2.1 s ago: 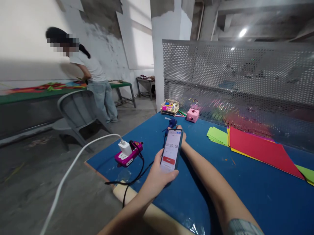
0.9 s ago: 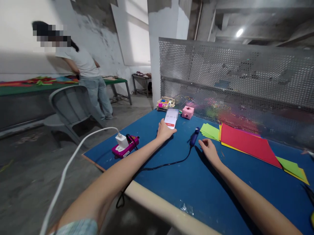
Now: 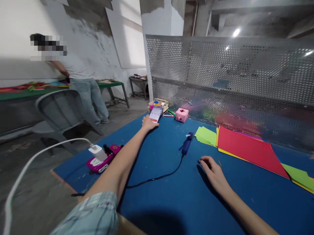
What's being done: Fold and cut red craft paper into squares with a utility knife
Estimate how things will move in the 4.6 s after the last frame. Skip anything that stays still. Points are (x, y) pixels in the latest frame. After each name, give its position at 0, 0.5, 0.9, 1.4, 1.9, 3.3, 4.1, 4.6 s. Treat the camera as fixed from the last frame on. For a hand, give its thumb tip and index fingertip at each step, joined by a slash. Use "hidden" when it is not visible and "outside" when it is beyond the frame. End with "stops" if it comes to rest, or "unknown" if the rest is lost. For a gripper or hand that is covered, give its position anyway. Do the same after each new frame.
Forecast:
small magenta craft item: (152, 108) (152, 108) (152, 108) (152, 108) (152, 108) hidden hidden (164, 102)
left hand: (155, 120)/(151, 117) (154, 119)/(151, 117) (152, 120)/(149, 116) (154, 122)/(146, 114) (155, 121)/(150, 115) (157, 105)/(155, 104) unknown
right hand: (201, 161)/(199, 161) (200, 161)/(199, 161) (200, 161)/(198, 161) (201, 161)/(199, 161) (200, 161)/(199, 162) (199, 165)/(196, 168) stops

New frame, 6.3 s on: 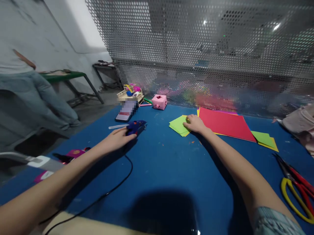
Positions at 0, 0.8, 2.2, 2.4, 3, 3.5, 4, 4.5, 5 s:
stack of green paper squares: (181, 125) hidden (168, 180) stops
left hand: (138, 133)/(136, 135) (120, 180)/(132, 164) (190, 153)/(189, 149) (191, 146)/(191, 143) (197, 137)/(198, 132) (207, 118)/(204, 116) (192, 139)/(191, 134) (180, 168)/(182, 156) (173, 192)/(182, 161)

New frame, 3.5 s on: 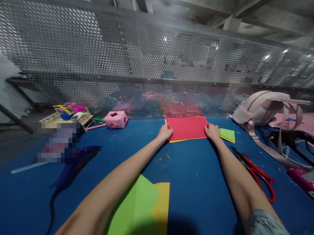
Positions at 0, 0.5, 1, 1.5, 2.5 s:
left hand: (175, 127)/(172, 125) (156, 158)/(156, 151) (146, 199)/(149, 180) outside/(150, 188) (150, 219)/(154, 195)
right hand: (205, 129)/(208, 126) (193, 134)/(192, 130) (173, 191)/(170, 183) (229, 157)/(231, 151) (224, 139)/(226, 135)

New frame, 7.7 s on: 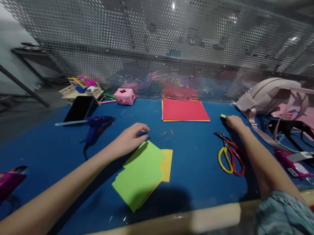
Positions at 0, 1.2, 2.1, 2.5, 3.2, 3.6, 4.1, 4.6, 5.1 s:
stack of green paper squares: (139, 175) (151, 174) (155, 173) (154, 174) (149, 178) (157, 170) (157, 164) (158, 163) (159, 161)
small green and yellow paper pile: (224, 117) (206, 119) stops
single green paper square: hidden hidden (178, 151) (173, 148) (161, 145) (136, 126) (138, 132) (137, 134) (145, 145)
left hand: (149, 135)/(149, 132) (143, 161)/(148, 151) (138, 178)/(146, 171) (147, 172)/(154, 160) (156, 145)/(156, 133) (130, 129)/(129, 124) (131, 133)/(132, 129) (130, 134)/(131, 130) (138, 143)/(144, 137)
right hand: (223, 122)/(225, 119) (165, 179)/(164, 151) (181, 157)/(176, 148) (182, 153)/(176, 151) (170, 156)/(155, 147) (126, 229)/(117, 215) (137, 207)/(134, 196) (139, 186)/(134, 185) (144, 176)/(146, 177)

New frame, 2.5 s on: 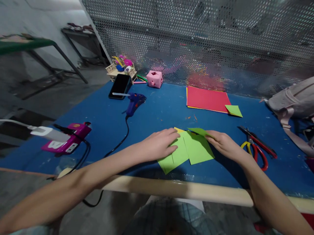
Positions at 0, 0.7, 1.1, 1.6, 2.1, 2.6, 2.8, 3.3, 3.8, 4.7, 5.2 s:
stack of green paper squares: (180, 150) (178, 151) (183, 147) (183, 142) (183, 141) (184, 140) (184, 138) (186, 135) (191, 136) (192, 141) (190, 136)
single green paper square: (198, 132) (189, 127) (170, 106) (171, 111) (171, 113) (175, 124) (171, 122) (162, 131) (173, 125) hidden hidden
left hand: (176, 146)/(181, 139) (185, 125)/(184, 116) (165, 108)/(164, 103) (166, 111)/(167, 108) (166, 112)/(166, 108) (170, 121)/(174, 117) (169, 119)/(172, 115) (156, 130)/(161, 124) (169, 123)/(172, 121) (222, 154)/(222, 143) (186, 124)/(185, 120)
right hand: (207, 138)/(199, 135) (195, 138)/(185, 127) (159, 182)/(152, 171) (167, 170)/(164, 162) (168, 155)/(164, 154) (171, 149)/(172, 151) (178, 144)/(178, 142) (212, 129)/(211, 129) (215, 124)/(212, 126) (230, 116)/(233, 113) (217, 126)/(216, 122)

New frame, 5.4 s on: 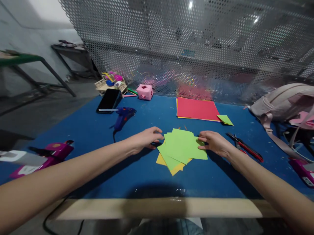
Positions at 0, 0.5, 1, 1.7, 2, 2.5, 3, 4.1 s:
stack of green paper squares: (180, 147) (180, 147) (179, 146) (175, 120) (164, 111) (160, 116) (174, 122) (178, 126)
yellow paper squares: (173, 166) (173, 166) (173, 166) (173, 166) (180, 159) (177, 157) (168, 133) (176, 135)
left hand: (164, 135)/(163, 133) (170, 138)/(168, 134) (175, 140)/(177, 141) (173, 126)/(174, 123) (163, 115)/(162, 111) (159, 121)/(158, 116) (172, 133)/(170, 126) (171, 135)/(173, 125)
right hand: (197, 134)/(197, 135) (202, 132)/(202, 135) (194, 138)/(194, 140) (202, 137)/(203, 137) (188, 164)/(186, 146) (186, 155)/(184, 147) (178, 131)/(178, 119) (183, 133)/(185, 126)

